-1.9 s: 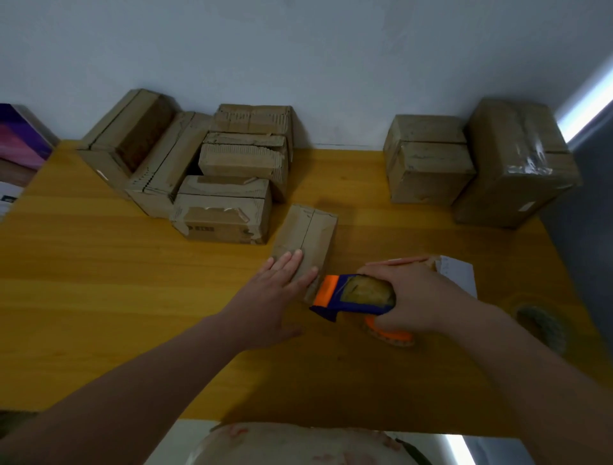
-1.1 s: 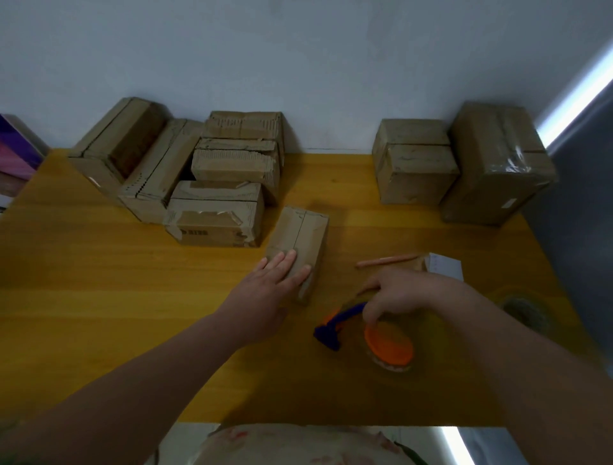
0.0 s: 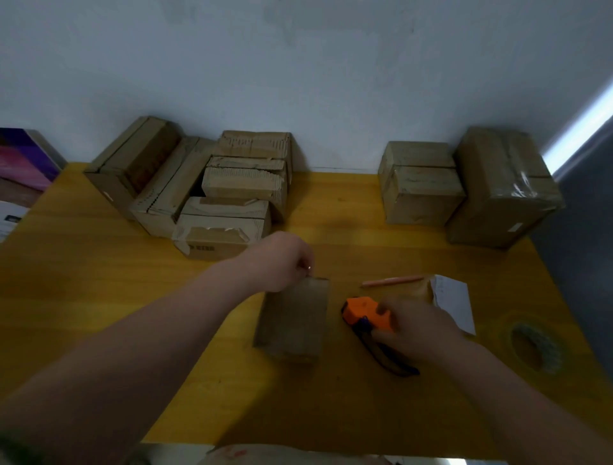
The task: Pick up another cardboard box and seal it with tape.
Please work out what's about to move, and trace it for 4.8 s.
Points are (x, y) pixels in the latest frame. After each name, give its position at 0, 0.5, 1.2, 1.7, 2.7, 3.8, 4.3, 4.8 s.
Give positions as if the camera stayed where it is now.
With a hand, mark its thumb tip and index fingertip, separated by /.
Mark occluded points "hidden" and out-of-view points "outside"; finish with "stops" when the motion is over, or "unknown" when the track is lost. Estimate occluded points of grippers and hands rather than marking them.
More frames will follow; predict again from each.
small narrow cardboard box: (292, 319) (307, 313) (305, 309) (306, 310) (305, 310) (304, 308) (304, 309) (301, 314)
left hand: (303, 266)/(311, 269) (306, 317)/(312, 301) (312, 322)/(313, 303) (310, 324)/(314, 304) (300, 311)/(288, 264) (292, 312)/(289, 287) (285, 321)/(287, 300) (288, 312)/(289, 300)
right hand: (369, 327)/(372, 301) (334, 292)/(329, 271) (313, 292)/(331, 289) (322, 273)/(340, 292) (307, 290)/(302, 260) (316, 303)/(322, 270) (320, 347)/(299, 256) (322, 323)/(289, 256)

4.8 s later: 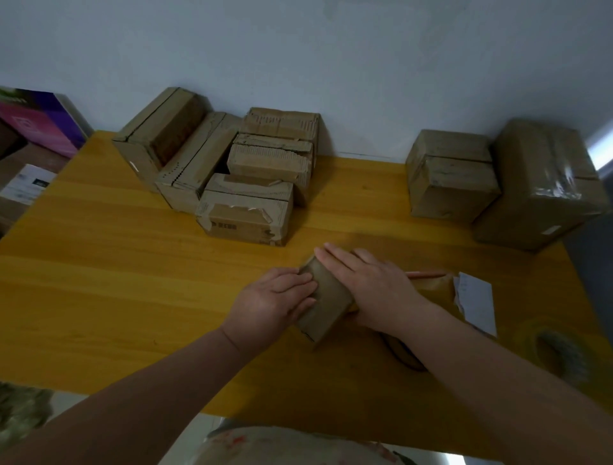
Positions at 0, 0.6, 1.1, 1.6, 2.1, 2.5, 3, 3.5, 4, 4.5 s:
small narrow cardboard box: (323, 300) (328, 294) (328, 290) (314, 306) (304, 266) (319, 257) (334, 262) stops
orange and blue tape dispenser: (402, 345) (402, 345) (408, 326) (417, 272) (405, 275) (394, 294) (414, 283) (401, 275) (393, 302) (412, 320)
left hand: (311, 297)/(311, 284) (335, 309)/(314, 284) (337, 298)/(327, 218) (270, 296)/(324, 255) (311, 305)/(324, 260) (309, 285)/(331, 258) (324, 289)/(346, 265) (343, 243)/(341, 256) (304, 263)/(303, 267) (287, 257)/(280, 273)
right hand: (341, 311)/(315, 241) (377, 319)/(362, 286) (398, 342)/(407, 296) (406, 252)/(421, 235) (391, 293)/(412, 261) (389, 315)/(400, 274) (413, 314)/(422, 266) (407, 308)/(410, 253) (391, 337)/(382, 257) (410, 353)/(397, 289)

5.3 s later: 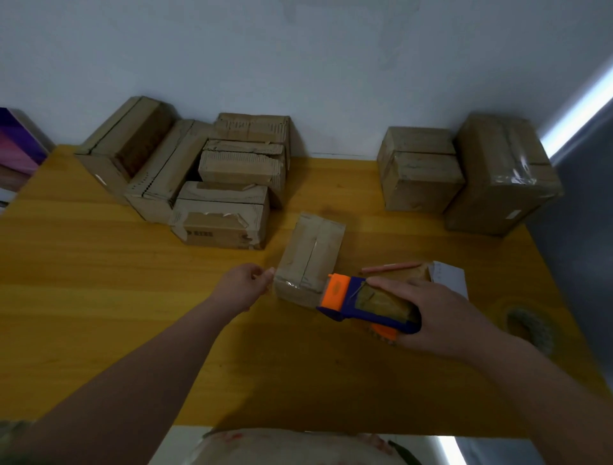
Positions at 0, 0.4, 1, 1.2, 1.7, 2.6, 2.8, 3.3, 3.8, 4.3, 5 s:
small narrow cardboard box: (309, 260) (309, 259) (303, 250) (304, 248) (305, 248) (303, 250) (302, 252) (300, 260) (313, 283) (309, 275) (303, 278)
orange and blue tape dispenser: (372, 306) (369, 306) (351, 302) (352, 302) (380, 313) (361, 317) (374, 337) (391, 309) (384, 330) stops
left hand: (273, 270)/(268, 279) (275, 278)/(271, 252) (298, 311)/(305, 255) (298, 319)/(309, 262) (296, 322)/(309, 261) (276, 289)/(312, 256) (282, 284)/(312, 255) (295, 223)/(306, 220) (309, 252)/(324, 227) (334, 307)/(328, 258) (309, 319)/(317, 277)
right hand: (380, 337)/(367, 275) (377, 338)/(366, 274) (356, 331)/(349, 268) (355, 332)/(348, 268) (386, 351)/(375, 284) (362, 313)/(341, 279) (362, 327)/(352, 294) (383, 315)/(380, 269) (358, 283)/(355, 263) (338, 262)/(333, 248) (325, 263)/(339, 271)

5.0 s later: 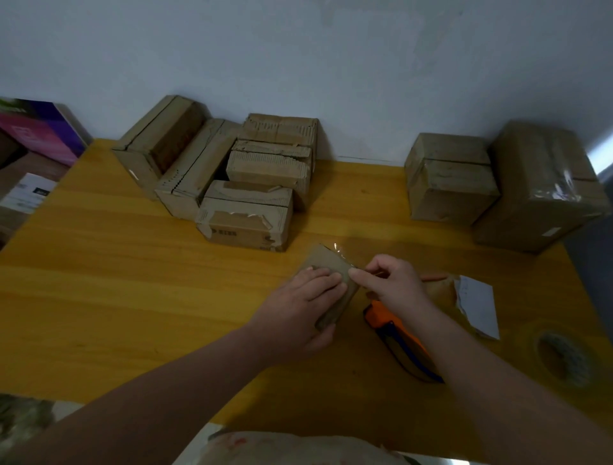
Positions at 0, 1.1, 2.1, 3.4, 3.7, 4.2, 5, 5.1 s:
small narrow cardboard box: (327, 286) (325, 288) (326, 289) (330, 299) (330, 296) (336, 290) (358, 241) (363, 234)
left hand: (330, 327)/(340, 285) (326, 295)/(301, 263) (329, 293)/(331, 243) (320, 302)/(324, 287) (319, 302)/(325, 288) (347, 334)/(333, 283) (337, 279)/(341, 190) (345, 267)/(348, 185)
right hand: (348, 271)/(362, 281) (343, 267)/(338, 240) (344, 268)/(344, 236) (343, 320)/(323, 245) (353, 329)/(335, 258) (374, 316)/(366, 281) (363, 276)/(369, 194) (369, 269)/(375, 181)

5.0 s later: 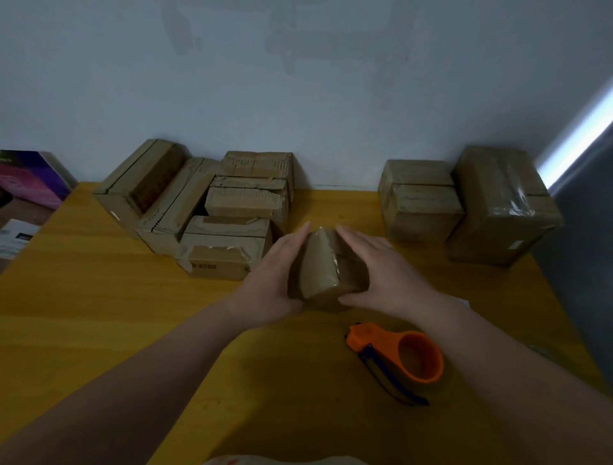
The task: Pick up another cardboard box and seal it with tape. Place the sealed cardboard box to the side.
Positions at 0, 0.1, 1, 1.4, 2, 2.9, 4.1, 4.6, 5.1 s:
small narrow cardboard box: (329, 268) (333, 261) (423, 241) stops
orange and blue tape dispenser: (397, 358) (397, 358) (397, 358) (397, 358) (397, 358) (390, 287) (310, 288) (311, 298) (303, 304)
cardboard box with torn patch and printed logo: (224, 247) (224, 247) (225, 243) (226, 246) (281, 309) (296, 324) (294, 334) stops
left hand: (310, 306)/(308, 221) (318, 294)/(314, 216) (256, 265)/(260, 228) (247, 268)/(257, 230) (314, 338)/(318, 292) (290, 351)/(289, 293) (264, 293)/(268, 292) (243, 286)/(241, 292) (237, 296)/(236, 306)
right hand: (336, 301)/(335, 223) (342, 294)/(340, 210) (397, 249)/(377, 220) (338, 254)/(325, 229) (359, 315)/(360, 294) (399, 288)/(396, 263) (322, 313)/(312, 245) (314, 321)/(301, 256) (296, 317)/(280, 263)

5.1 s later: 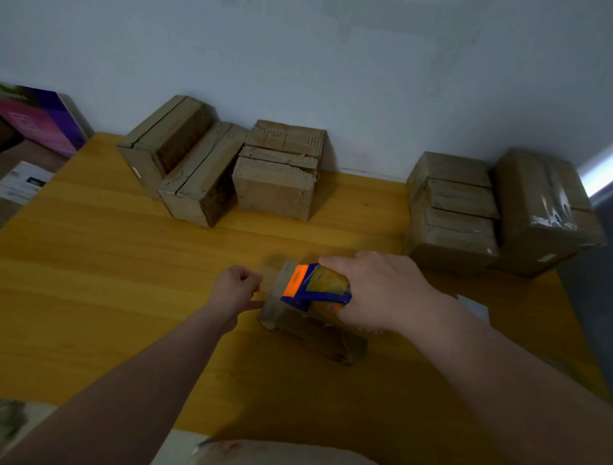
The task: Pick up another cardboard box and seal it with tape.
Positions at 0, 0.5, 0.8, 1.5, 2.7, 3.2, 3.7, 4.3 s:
orange and blue tape dispenser: (329, 290) (324, 290) (322, 289) (325, 289) (384, 310) (359, 302) (377, 314) (394, 326)
cardboard box with torn patch and printed logo: (314, 317) (314, 317) (314, 317) (319, 321) (318, 315) (298, 305) (298, 302) (296, 300)
left hand: (259, 273)/(258, 283) (269, 280)/(263, 292) (258, 279)/(259, 278) (301, 318)/(297, 261) (336, 343)/(314, 280) (303, 333)/(299, 272) (302, 334)/(302, 273) (332, 354)/(324, 281)
right hand: (327, 304)/(315, 247) (321, 303)/(311, 245) (320, 301)/(310, 245) (325, 305)/(319, 257) (394, 333)/(379, 282) (365, 323)/(355, 275) (385, 342)/(371, 289) (404, 360)/(391, 302)

